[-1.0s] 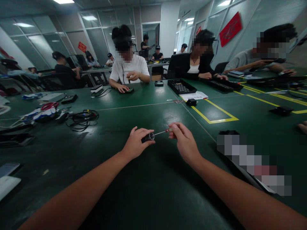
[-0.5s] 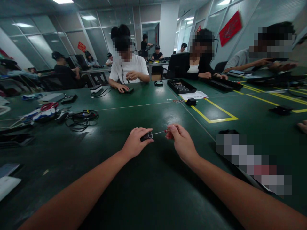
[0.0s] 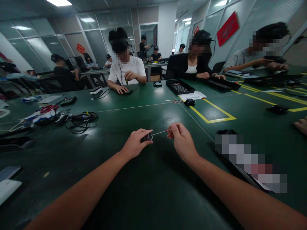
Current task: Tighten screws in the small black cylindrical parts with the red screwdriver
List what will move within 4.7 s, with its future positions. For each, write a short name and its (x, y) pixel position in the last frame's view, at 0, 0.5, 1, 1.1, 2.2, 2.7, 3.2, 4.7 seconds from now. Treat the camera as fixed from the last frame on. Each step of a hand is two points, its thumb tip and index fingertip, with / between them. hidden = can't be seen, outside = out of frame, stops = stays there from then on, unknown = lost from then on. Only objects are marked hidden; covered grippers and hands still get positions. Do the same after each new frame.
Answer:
left hand: (151, 141)/(153, 130) (152, 142)/(153, 132) (152, 143)/(154, 133) (152, 142)/(153, 132) (152, 141)/(153, 131) (150, 141)/(152, 130) (152, 142)/(154, 130) (154, 140)/(151, 139)

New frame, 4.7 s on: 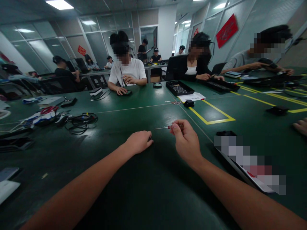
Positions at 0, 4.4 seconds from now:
black cylindrical housing: (149, 139) (47, 143)
left hand: (153, 141)/(150, 140) (52, 136)/(49, 132)
right hand: (174, 124)/(171, 125) (168, 126)/(165, 128)

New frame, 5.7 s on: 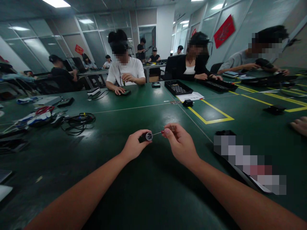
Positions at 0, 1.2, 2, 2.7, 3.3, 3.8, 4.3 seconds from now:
small round metal insert: (149, 137) (149, 135) (148, 133) (150, 137) (151, 137) (155, 143) (155, 143)
right hand: (165, 129)/(164, 128) (169, 127)/(165, 129) (174, 121)/(173, 126) (165, 130)/(165, 129) (166, 130)/(165, 131) (166, 129)/(164, 131) (168, 127)/(166, 130)

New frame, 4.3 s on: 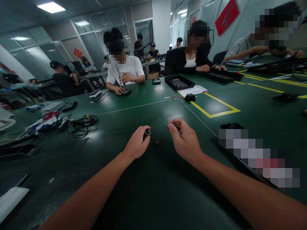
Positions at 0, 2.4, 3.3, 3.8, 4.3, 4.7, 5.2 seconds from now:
red screwdriver: (168, 128) (166, 131) (166, 133) (164, 133) (165, 132) (167, 134) (166, 136)
black cylindrical housing: (147, 133) hidden hidden hidden (62, 145) (127, 132) (151, 140)
right hand: (170, 124)/(168, 126) (166, 128)/(164, 130) (164, 129)/(163, 131) (164, 130)/(162, 132) (164, 130)/(163, 131) (166, 128)/(166, 132) (165, 129)/(165, 133)

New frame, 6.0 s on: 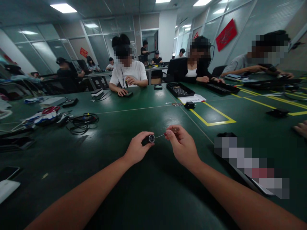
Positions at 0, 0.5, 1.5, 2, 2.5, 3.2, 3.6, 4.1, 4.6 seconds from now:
red screwdriver: (166, 134) (165, 133) (165, 135) (167, 133) (168, 132) (166, 134) (167, 133) (171, 129) (171, 129)
black cylindrical housing: (148, 140) (147, 138) (148, 138) (149, 139) (148, 139) (149, 141) (149, 141) (151, 142) (159, 145)
small round metal insert: (152, 139) (151, 137) (151, 137) (152, 137) (152, 137) (153, 139) (154, 141) (165, 146) hidden
right hand: (166, 130)/(165, 131) (166, 131)/(165, 130) (168, 129)/(166, 136) (172, 124)/(171, 129) (172, 125)/(170, 128) (170, 130)/(168, 131) (170, 130)/(168, 131) (176, 127)/(174, 126) (177, 127)/(175, 127)

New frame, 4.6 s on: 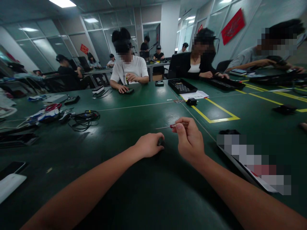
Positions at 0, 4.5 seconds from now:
red screwdriver: (172, 127) (167, 131)
right hand: (178, 124)/(175, 124) (172, 128)/(169, 128)

